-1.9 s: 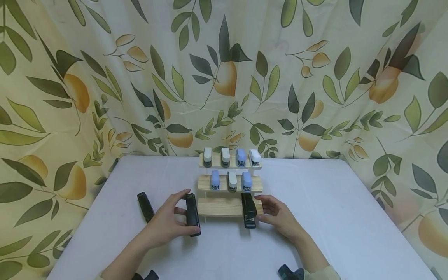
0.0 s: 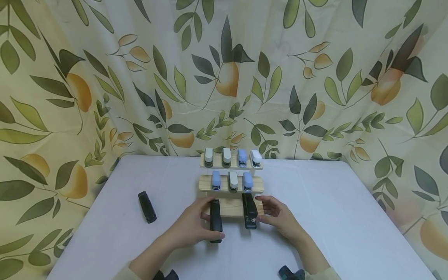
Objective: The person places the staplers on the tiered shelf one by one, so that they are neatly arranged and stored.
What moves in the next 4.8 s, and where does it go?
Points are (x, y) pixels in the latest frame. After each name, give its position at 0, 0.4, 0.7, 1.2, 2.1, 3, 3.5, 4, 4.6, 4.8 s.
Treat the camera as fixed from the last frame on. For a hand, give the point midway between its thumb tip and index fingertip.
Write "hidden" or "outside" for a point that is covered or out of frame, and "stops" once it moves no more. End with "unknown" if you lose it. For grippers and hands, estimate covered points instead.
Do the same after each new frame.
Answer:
black stapler: (216, 220) (220, 220) (224, 220) (227, 218) (231, 213) (233, 210) stops
left hand: (229, 213) (233, 213) (235, 212) (237, 209) (241, 205) (241, 201) (241, 201) (241, 201) (241, 202) (238, 204)

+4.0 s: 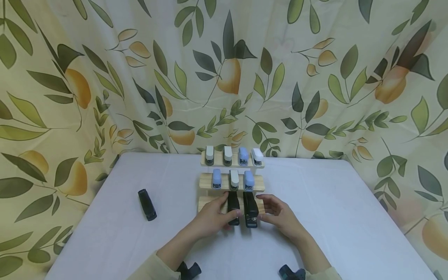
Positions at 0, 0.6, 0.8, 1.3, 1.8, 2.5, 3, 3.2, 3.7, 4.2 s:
left hand: (242, 200) (242, 201) (239, 203) (230, 206) (219, 206) (199, 198) (188, 194) (185, 194) (172, 191) (164, 193)

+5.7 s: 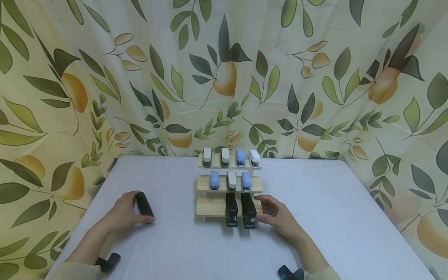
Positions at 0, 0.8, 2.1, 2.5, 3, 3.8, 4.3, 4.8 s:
black stapler: (145, 207) (144, 207) (154, 206) (157, 207) (166, 210) (177, 213) (185, 215) (191, 216)
left hand: (154, 205) (154, 203) (162, 201) (165, 202) (172, 203) (184, 205) (192, 205) (198, 206)

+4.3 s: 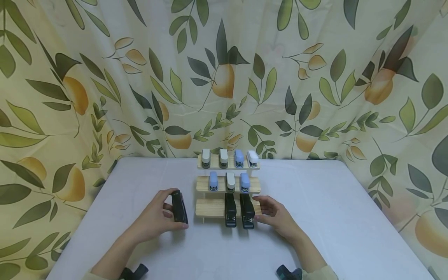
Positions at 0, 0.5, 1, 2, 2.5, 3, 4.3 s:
black stapler: (179, 208) (185, 210) (191, 210) (199, 213) (204, 215) (209, 215) (212, 209)
left hand: (191, 206) (197, 207) (202, 207) (210, 210) (216, 211) (219, 212) (221, 208)

